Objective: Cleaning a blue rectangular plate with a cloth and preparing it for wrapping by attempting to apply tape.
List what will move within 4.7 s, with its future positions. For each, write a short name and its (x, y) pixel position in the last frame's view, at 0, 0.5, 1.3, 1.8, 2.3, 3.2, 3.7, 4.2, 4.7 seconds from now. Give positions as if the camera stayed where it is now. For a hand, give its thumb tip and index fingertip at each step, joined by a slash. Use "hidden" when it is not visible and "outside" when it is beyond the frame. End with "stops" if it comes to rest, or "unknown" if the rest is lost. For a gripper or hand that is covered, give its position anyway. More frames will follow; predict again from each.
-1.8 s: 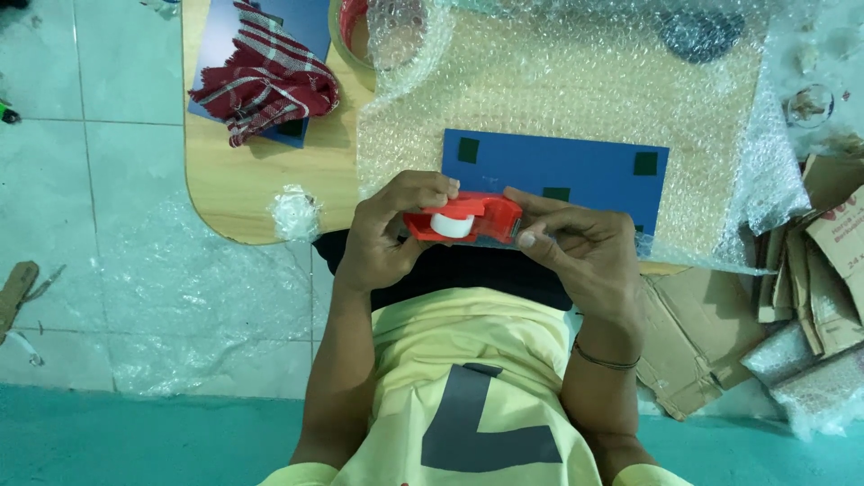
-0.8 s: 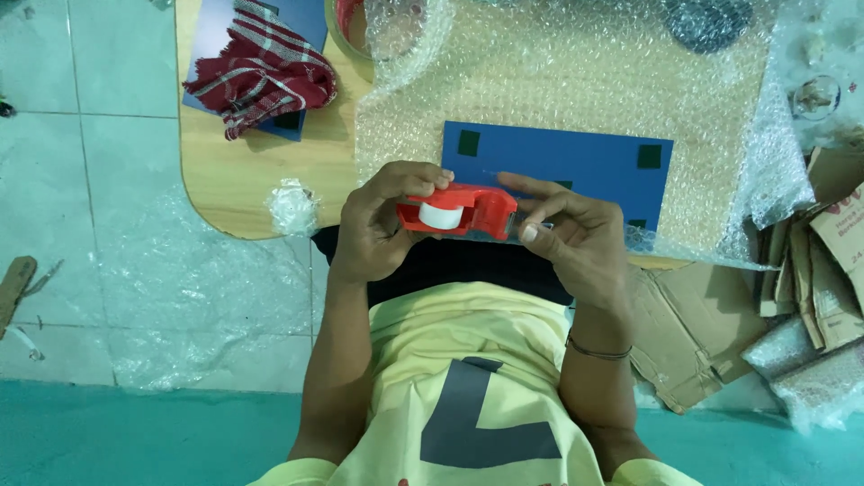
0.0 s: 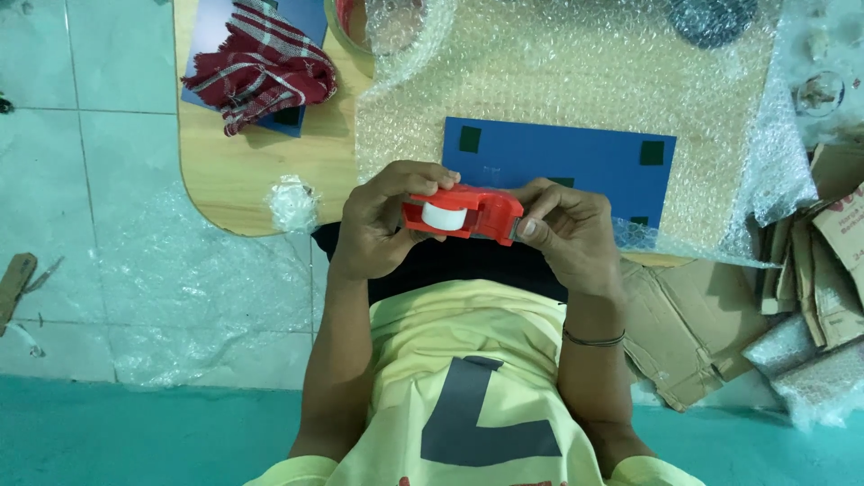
red tape dispenser: (463, 215) (464, 216) (453, 216) (328, 204) (234, 196) (267, 202) stops
left hand: (449, 224)/(435, 188) (447, 227)/(437, 190) (439, 221)/(425, 188) (314, 246)/(260, 180) (253, 216)/(179, 188) (454, 197)/(463, 201) (593, 227)/(581, 221) (555, 220)/(554, 210) (558, 219)/(544, 185)
right hand: (519, 219)/(523, 229) (519, 219)/(522, 228) (529, 202)/(531, 218) (543, 223)/(524, 208) (514, 222)/(544, 149) (592, 248)/(642, 171) (594, 221)/(613, 200) (587, 221)/(605, 205) (584, 225)/(605, 204)

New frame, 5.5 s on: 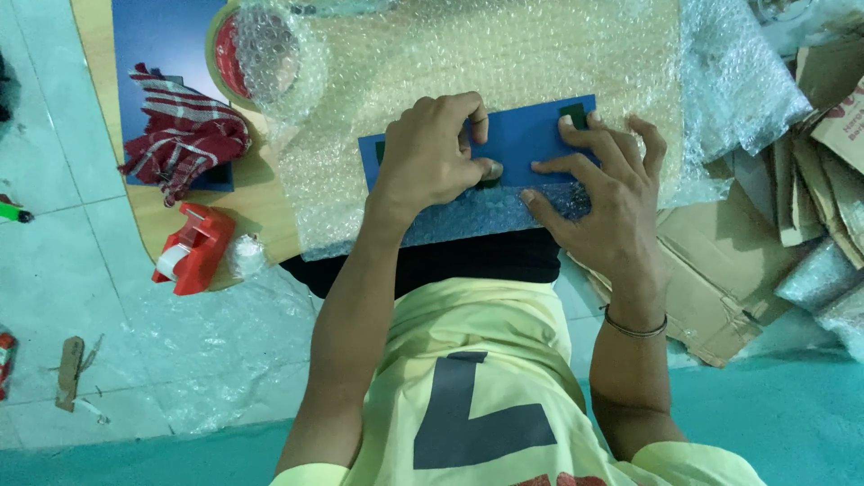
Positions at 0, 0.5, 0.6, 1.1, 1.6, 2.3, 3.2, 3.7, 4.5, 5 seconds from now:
red tape dispenser: (193, 248) (193, 248) (193, 248) (193, 248) (193, 248) (193, 248) (265, 267) (435, 264) (433, 263) (437, 250)
left hand: (493, 179)/(476, 149) (503, 179)/(479, 141) (501, 171)/(480, 133) (499, 189)/(485, 133) (482, 190)/(480, 137) (290, 250)/(249, 242) (309, 276)/(241, 241) (448, 292)/(442, 238) (449, 295)/(437, 235) (449, 275)/(436, 225)
right hand: (524, 195)/(543, 171) (525, 194)/(542, 168) (523, 191)/(542, 167) (526, 197)/(545, 170) (528, 198)/(546, 172) (600, 183)/(599, 180) (534, 244)/(535, 263) (461, 286)/(461, 261) (493, 272)/(505, 277) (501, 243)/(505, 253)

